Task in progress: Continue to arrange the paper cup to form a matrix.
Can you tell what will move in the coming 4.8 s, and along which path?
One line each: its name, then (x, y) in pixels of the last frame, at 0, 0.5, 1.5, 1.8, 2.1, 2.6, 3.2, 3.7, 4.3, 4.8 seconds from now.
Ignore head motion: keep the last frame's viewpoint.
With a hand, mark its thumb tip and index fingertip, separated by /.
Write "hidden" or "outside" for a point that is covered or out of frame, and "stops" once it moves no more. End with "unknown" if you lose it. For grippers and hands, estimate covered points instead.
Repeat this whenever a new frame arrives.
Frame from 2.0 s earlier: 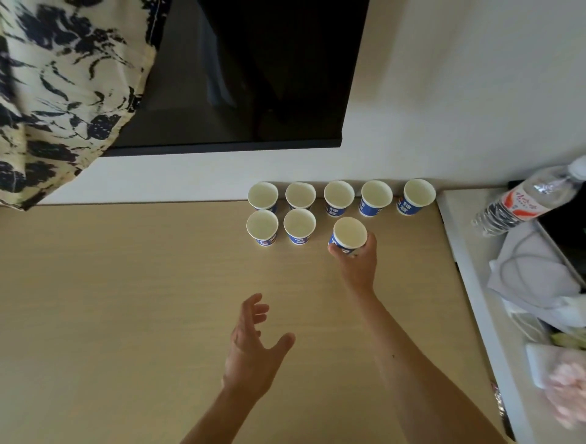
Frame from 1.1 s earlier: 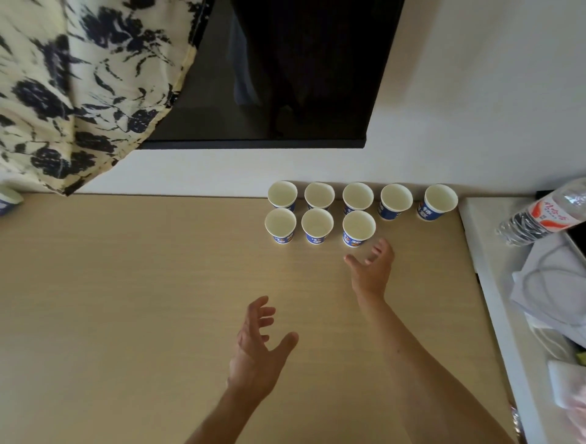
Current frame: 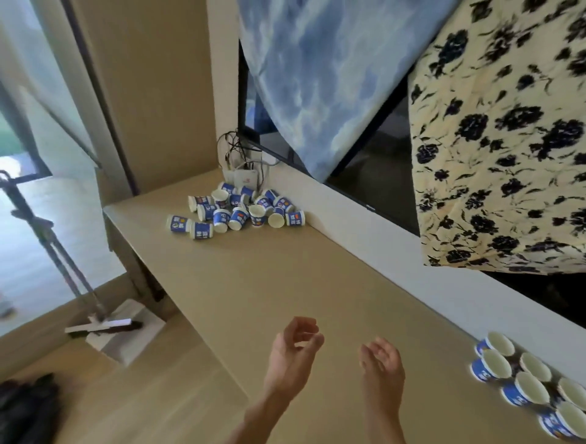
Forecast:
blue and white paper cup: (201, 231) (201, 231) (201, 231) (197, 232) (197, 237) (231, 237) (287, 315) (378, 441) outside outside
blue and white paper cup: (179, 223) (179, 223) (179, 223) (180, 224) (174, 217) (201, 214) (246, 273) (325, 354) (461, 414) (527, 442)
left hand: (319, 337)/(320, 328) (236, 294)/(236, 288) (185, 214)/(180, 229) (185, 212)/(171, 233) (184, 217)/(172, 216) (202, 224)/(201, 209) (245, 291)/(250, 264) (326, 383)/(331, 340) outside/(464, 399) outside/(530, 426)
right hand: (361, 349)/(372, 342) (277, 299)/(289, 292) (198, 229)/(202, 213) (199, 235)/(193, 222) (194, 241)/(196, 228) (217, 238)/(235, 232) (270, 306)/(295, 313) (355, 418)/outside outside outside

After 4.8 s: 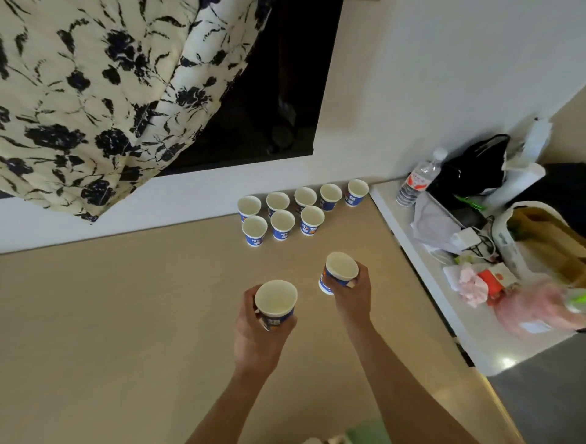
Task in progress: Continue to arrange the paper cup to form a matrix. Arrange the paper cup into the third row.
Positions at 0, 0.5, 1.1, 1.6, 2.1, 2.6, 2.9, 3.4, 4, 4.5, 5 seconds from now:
blue and white paper cup: (339, 272) (344, 225) (338, 215) stops
blue and white paper cup: (276, 303) (311, 269) (312, 271) (318, 266) (349, 243) (371, 214) (366, 214) stops
left hand: (294, 318)/(270, 289) (325, 283)/(305, 259) (328, 287)/(306, 263) (329, 281)/(311, 257) (357, 260)/(341, 234) (347, 268)/(326, 246) (335, 272)/(315, 252) (330, 278)/(311, 258) (300, 295)/(278, 278) (133, 441)/(102, 431) outside
right hand: (323, 277)/(346, 262) (333, 232)/(348, 220) (329, 224)/(341, 211) (334, 248)/(344, 230) (350, 266)/(345, 239) (357, 226)/(372, 214) (354, 225)/(367, 213) (353, 221)/(366, 209) (328, 263)/(340, 249) (187, 350)/(194, 326) outside

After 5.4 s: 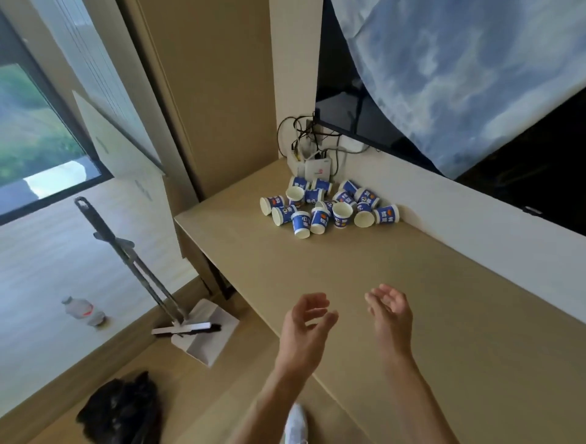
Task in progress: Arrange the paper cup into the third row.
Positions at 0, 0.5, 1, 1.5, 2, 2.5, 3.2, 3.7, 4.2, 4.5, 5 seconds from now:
blue and white paper cup: (320, 221) (320, 221) (320, 221) (320, 222) (332, 239) (402, 323) outside outside outside outside outside
blue and white paper cup: (301, 224) (301, 224) (301, 224) (301, 224) (306, 227) (352, 290) outside outside outside outside outside
left hand: (335, 311)/(330, 299) (297, 229)/(295, 228) (299, 221)/(294, 220) (306, 221)/(299, 222) (312, 231)/(304, 224) (357, 305)/(350, 283) outside outside outside outside outside
right hand: (366, 295)/(377, 286) (319, 240)/(329, 237) (312, 217)/(328, 219) (312, 215)/(326, 220) (323, 234)/(337, 237) (383, 316)/(412, 320) outside outside outside outside outside

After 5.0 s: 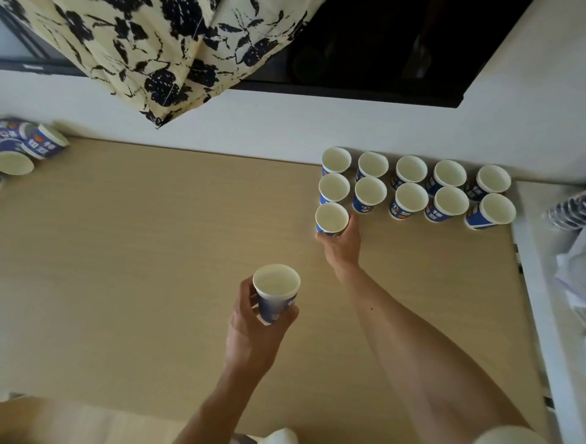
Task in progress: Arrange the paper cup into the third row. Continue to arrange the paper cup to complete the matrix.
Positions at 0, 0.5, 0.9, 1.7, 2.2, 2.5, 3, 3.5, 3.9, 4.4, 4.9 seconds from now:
blue and white paper cup: (276, 291) (282, 288) (345, 269) (370, 232) (370, 223) stops
left hand: (294, 311)/(272, 281) (301, 307)/(275, 275) (353, 294)/(337, 257) (321, 300)/(299, 271) (314, 303)/(293, 276) (307, 304)/(286, 278) (218, 320)/(196, 297) outside outside outside outside
right hand: (318, 232)/(337, 216) (329, 258)/(347, 238) (344, 303)/(352, 258) (355, 244)/(377, 230) (354, 236)/(376, 222) (358, 253)/(385, 233) (292, 288)/(309, 265) (56, 349)/(74, 318) outside outside outside

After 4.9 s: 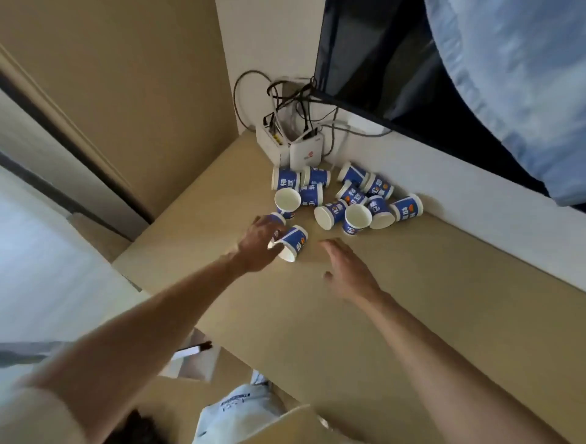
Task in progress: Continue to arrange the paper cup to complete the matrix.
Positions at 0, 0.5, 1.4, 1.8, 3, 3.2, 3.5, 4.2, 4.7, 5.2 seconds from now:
blue and white paper cup: (291, 244) (291, 245) (359, 273) (465, 369) outside outside outside outside stops
blue and white paper cup: (273, 222) (268, 234) (303, 250) (395, 324) outside outside outside outside outside outside
left hand: (278, 245)/(281, 230) (254, 234)/(280, 224) (303, 271)/(297, 240) (397, 355)/(394, 312) outside outside outside outside outside outside
right hand: (325, 272)/(320, 241) (302, 257)/(281, 237) (341, 282)/(362, 265) (438, 373)/(474, 365) outside outside outside outside outside outside

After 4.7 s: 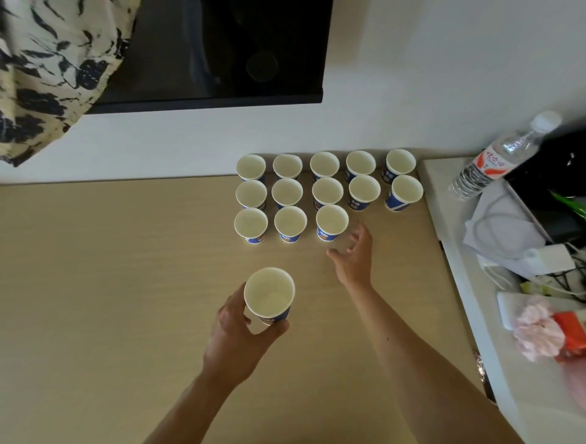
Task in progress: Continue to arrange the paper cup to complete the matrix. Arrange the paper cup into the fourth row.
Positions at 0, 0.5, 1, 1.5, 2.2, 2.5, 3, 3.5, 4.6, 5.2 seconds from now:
blue and white paper cup: (269, 296) (344, 272) (379, 225) (370, 219) (366, 223) (366, 223) hidden hidden hidden hidden
left hand: (286, 325)/(268, 285) (347, 303)/(330, 264) (325, 308)/(308, 273) (300, 308)/(284, 276) (199, 327)/(174, 303) (24, 406)/outside outside outside outside outside
right hand: (328, 250)/(354, 225) (338, 291)/(339, 257) (358, 234)/(382, 221) (352, 231)/(375, 216) (287, 297)/(310, 274) (135, 333)/(154, 296) outside outside outside outside

